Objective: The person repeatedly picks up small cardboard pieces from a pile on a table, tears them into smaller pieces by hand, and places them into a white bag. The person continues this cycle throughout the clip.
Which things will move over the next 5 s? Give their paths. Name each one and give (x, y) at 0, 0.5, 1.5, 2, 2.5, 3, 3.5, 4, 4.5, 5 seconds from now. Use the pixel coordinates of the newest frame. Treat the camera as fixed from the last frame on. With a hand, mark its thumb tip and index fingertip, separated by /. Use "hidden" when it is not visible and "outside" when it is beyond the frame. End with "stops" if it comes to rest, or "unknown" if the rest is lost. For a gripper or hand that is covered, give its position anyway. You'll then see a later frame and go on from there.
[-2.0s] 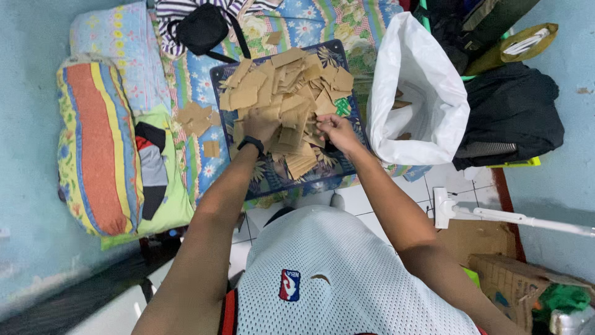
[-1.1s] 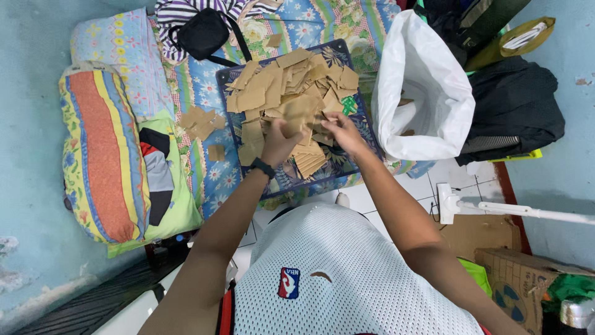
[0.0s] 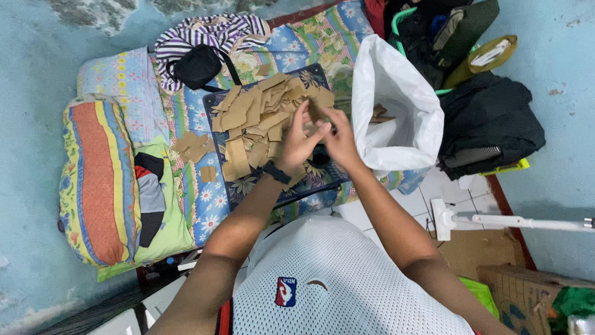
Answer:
creased brown cardboard piece: (317, 114) (318, 121) (361, 124) hidden hidden hidden hidden hidden hidden hidden
long corrugated cardboard piece: (236, 158) (236, 158) (236, 158) (236, 158) (236, 158) (236, 158) (239, 153) (243, 159) (276, 132) (326, 108)
left hand: (327, 125)/(308, 101) (305, 118)/(312, 112) (346, 120)/(348, 105) (341, 145)/(339, 137) (272, 167)/(267, 165) (261, 171)/(243, 161) (256, 169)/(243, 161) (245, 175)/(241, 168) (259, 147)/(266, 143) (324, 137)/(311, 102)
right hand: (320, 123)/(320, 106) (328, 124)/(328, 114) (364, 137)/(360, 137) (381, 135)/(367, 140) (320, 136)/(316, 135) (297, 142)/(293, 142) (291, 146)/(287, 146) (290, 146)/(286, 146) (288, 145)/(285, 129) (330, 119)/(326, 112)

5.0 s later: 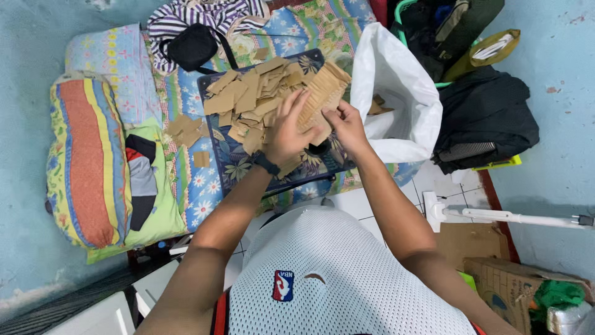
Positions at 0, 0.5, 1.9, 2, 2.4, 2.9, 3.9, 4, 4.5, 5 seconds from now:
long corrugated cardboard piece: (322, 98) (325, 98) (337, 98) (339, 98) (340, 104) (341, 93) (355, 96) (381, 99) hidden hidden
left hand: (319, 129)/(306, 91) (313, 113)/(324, 105) (322, 110)/(320, 102) (323, 110)/(321, 103) (321, 96)/(323, 88) (339, 110)/(325, 86) (344, 97)/(340, 84) (348, 95)/(345, 86) (338, 127)/(338, 128) (266, 126)/(262, 121)
right hand: (326, 111)/(321, 103) (333, 106)/(339, 92) (334, 106)/(330, 103) (336, 106)/(332, 102) (335, 110)/(331, 103) (338, 110)/(339, 111) (359, 114)/(352, 113) (378, 115)/(371, 115) (394, 116)/(398, 114) (323, 114)/(321, 106)

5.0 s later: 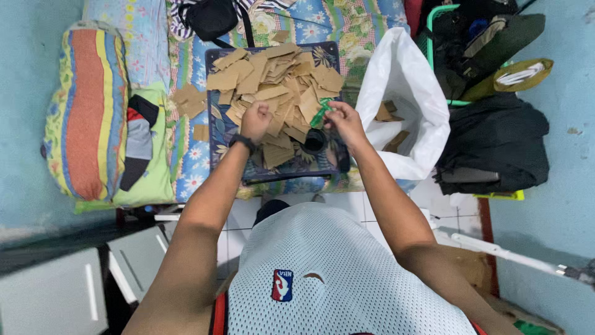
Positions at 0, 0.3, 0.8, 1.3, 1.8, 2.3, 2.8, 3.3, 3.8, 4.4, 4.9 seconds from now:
small brown cardboard piece: hidden hidden hidden (312, 97) (324, 89) (338, 91) (360, 106) hidden hidden hidden hidden
left hand: (270, 113)/(267, 107) (276, 120)/(271, 108) (274, 124)/(274, 121) (285, 102)/(279, 82) (313, 91)/(320, 84) (333, 106)/(334, 87) (334, 107)/(337, 95) (286, 110)/(288, 107) (235, 103)/(235, 103) (238, 99)/(228, 79) (231, 96)/(231, 85)
right hand: (329, 112)/(328, 104) (312, 112)/(310, 108) (312, 119)/(312, 114) (323, 106)/(320, 105) (324, 114)/(335, 99) (324, 120)/(330, 117) (362, 123)/(355, 127) (375, 133)/(373, 136) (299, 110)/(297, 110) (243, 95)/(245, 95) (244, 95)/(245, 95)

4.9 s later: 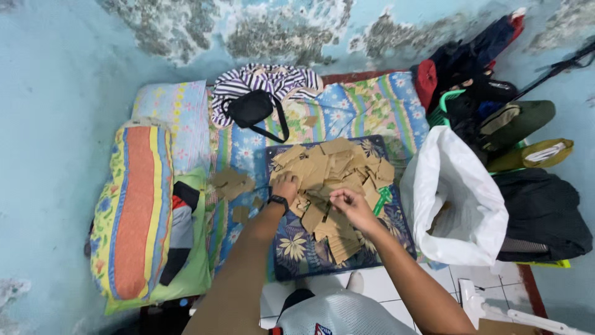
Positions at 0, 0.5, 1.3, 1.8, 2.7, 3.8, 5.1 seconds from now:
narrow rectangular cardboard piece: hidden hidden (404, 216) (407, 201) (430, 192) (484, 204) hidden
left hand: (296, 186)/(295, 176) (294, 184)/(295, 173) (387, 204)/(385, 187) (403, 208)/(392, 184) (428, 219)/(416, 192) (468, 237)/(459, 215) (312, 193)/(302, 187)
right hand: (332, 199)/(330, 198) (351, 212)/(348, 209) (413, 218)/(396, 210) (411, 217)/(417, 200) (426, 215)/(433, 217) (481, 233)/(480, 223) (389, 205)/(383, 198)

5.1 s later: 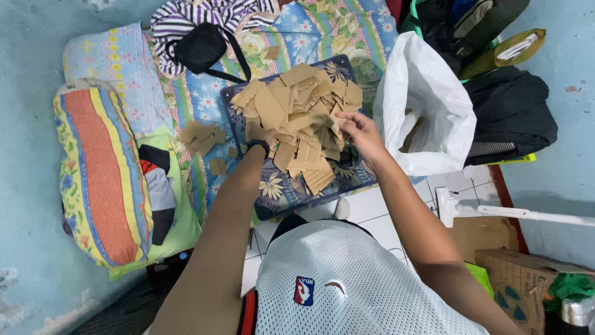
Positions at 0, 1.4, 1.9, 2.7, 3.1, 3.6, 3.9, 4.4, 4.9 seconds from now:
wide brown cardboard piece: (269, 107) (358, 109) (378, 134) (363, 130) (381, 120) (379, 121) (370, 123) (381, 117) (380, 117)
left hand: (275, 130)/(263, 125) (345, 111)/(350, 105) (368, 115)/(369, 105) (355, 105)/(355, 107) (357, 103)/(355, 104) (361, 114)/(361, 109) (353, 110)/(352, 108) (366, 110)/(365, 97) (360, 108)/(360, 105)
right hand: (343, 124)/(338, 118) (366, 131)/(393, 98) (378, 127)/(378, 117) (369, 117)/(373, 116) (382, 114)/(417, 87) (374, 120)/(373, 106) (368, 115)/(370, 109) (382, 116)/(383, 105) (383, 118)/(383, 113)

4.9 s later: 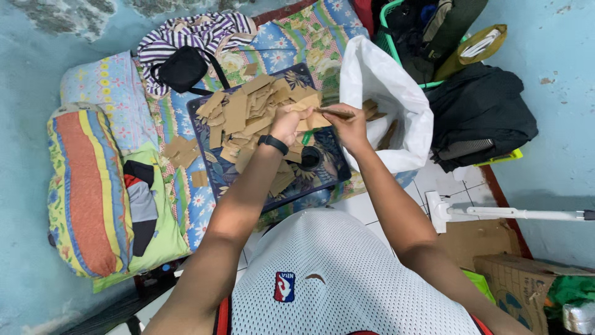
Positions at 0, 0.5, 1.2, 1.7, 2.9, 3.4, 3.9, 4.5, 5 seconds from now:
wide brown cardboard piece: (318, 114) (423, 118) (387, 106) (361, 95) hidden hidden hidden hidden hidden
cardboard piece with green tape: (235, 113) (235, 113) (235, 113) (235, 113) (235, 113) (235, 113) (235, 113) (242, 98) (268, 105)
left hand: (309, 109)/(310, 107) (358, 112)/(356, 113) (391, 111)/(388, 97) (351, 112)/(334, 80) (330, 112)/(329, 112) (273, 144)/(275, 148) (248, 127)/(239, 123) (259, 120)/(239, 111) (260, 112)/(277, 119)
right hand: (324, 115)/(324, 111) (415, 122)/(420, 108) (382, 131)/(398, 95) (361, 111)/(365, 108) (377, 122)/(378, 116) (319, 112)/(315, 107) (298, 110)/(293, 105) (310, 119)/(307, 116) (295, 113)/(301, 96)

